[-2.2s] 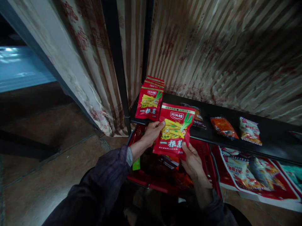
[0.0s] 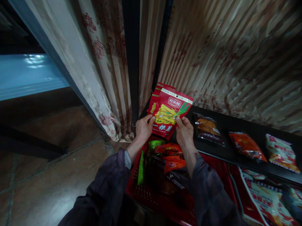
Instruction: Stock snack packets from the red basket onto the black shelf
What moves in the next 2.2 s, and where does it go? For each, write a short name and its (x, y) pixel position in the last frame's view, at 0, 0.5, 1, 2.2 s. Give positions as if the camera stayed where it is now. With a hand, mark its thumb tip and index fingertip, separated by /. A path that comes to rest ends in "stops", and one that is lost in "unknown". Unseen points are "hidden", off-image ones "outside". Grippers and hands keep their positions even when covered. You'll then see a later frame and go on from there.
left hand: (153, 118)/(155, 120) (153, 121)/(150, 112) (158, 126)/(153, 115) (156, 124)/(157, 112)
right hand: (177, 117)/(180, 119) (171, 114)/(174, 114) (169, 116)/(171, 117) (164, 118)/(173, 111)

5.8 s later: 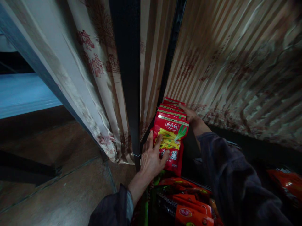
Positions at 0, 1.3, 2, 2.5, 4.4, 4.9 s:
left hand: (165, 150)/(161, 135) (165, 151)/(163, 135) (166, 150)/(163, 134) (166, 149)/(162, 134) (160, 124)/(156, 122) (167, 146)/(165, 132)
right hand: (177, 103)/(175, 106) (174, 105)/(172, 104) (175, 99)/(173, 99) unknown

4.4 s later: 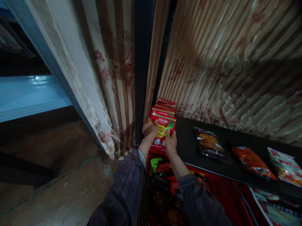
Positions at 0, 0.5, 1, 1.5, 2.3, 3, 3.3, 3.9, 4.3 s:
left hand: (155, 120)/(151, 119) (162, 137)/(160, 126) (166, 150)/(166, 136) (165, 149)/(165, 136) (164, 145)/(164, 132) (163, 143)/(162, 130) (163, 144)/(162, 132) (163, 143)/(163, 132) (162, 149)/(165, 138)

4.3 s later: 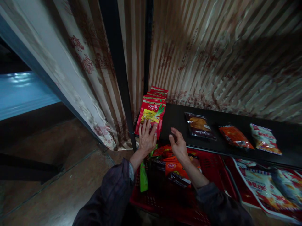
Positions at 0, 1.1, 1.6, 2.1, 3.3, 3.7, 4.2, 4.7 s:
dark brown potato slice packet: (200, 126) (200, 126) (200, 126) (200, 126) (190, 131) (194, 136) (198, 141) (187, 153)
left hand: (154, 135)/(157, 125) (154, 132)/(154, 123) (155, 132)/(154, 122) (169, 172)/(173, 167) (193, 140)/(189, 132) (195, 152)/(195, 142) (190, 156)/(181, 146) (182, 143)/(179, 141)
right hand: (170, 135)/(170, 129) (145, 112)/(146, 106) (152, 108)/(154, 102) (194, 183)/(187, 178) (190, 152)/(192, 136) (202, 154)/(200, 142) (214, 155)/(215, 154) (197, 170)/(196, 167)

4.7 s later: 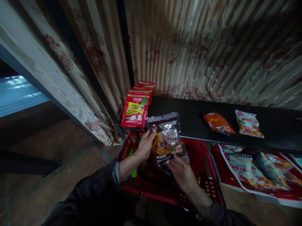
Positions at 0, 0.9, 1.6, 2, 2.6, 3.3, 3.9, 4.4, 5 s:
dark brown potato slice packet: (167, 141) (176, 159) (177, 161) (182, 157) (171, 137) (167, 130) (173, 126) stops
left hand: (157, 130)/(158, 129) (168, 139)/(169, 145) (167, 138)/(167, 144) (174, 150)/(174, 155) (162, 132)/(163, 136) (158, 127)/(157, 130) (165, 139)/(166, 129) (165, 140)/(166, 131) (169, 140)/(162, 122)
right hand: (174, 154)/(175, 152) (192, 142)/(189, 142) (192, 142)/(189, 144) (198, 139)/(195, 141) (187, 143)/(182, 141) (181, 149)/(179, 148) (185, 147)/(185, 145) (186, 146)/(185, 143) (189, 155)/(187, 146)

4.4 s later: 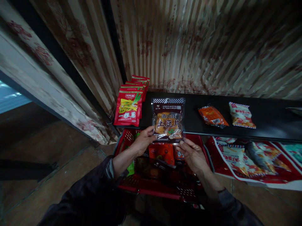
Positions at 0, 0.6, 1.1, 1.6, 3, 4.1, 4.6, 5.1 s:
dark brown potato slice packet: (168, 121) (167, 122) (167, 127) (161, 127) (171, 149) (165, 121) stops
left hand: (160, 137)/(160, 128) (163, 137)/(156, 118) (159, 139)/(165, 125) (156, 130)/(156, 125) (160, 138)/(164, 143) (161, 140)/(158, 123) (161, 141)/(156, 122) (161, 143)/(157, 121)
right hand: (180, 142)/(180, 139) (183, 151)/(181, 142) (173, 157)/(169, 149) (169, 156)/(166, 148) (187, 137)/(187, 134) (179, 140)/(181, 136) (179, 140)/(180, 135) (179, 140)/(182, 132)

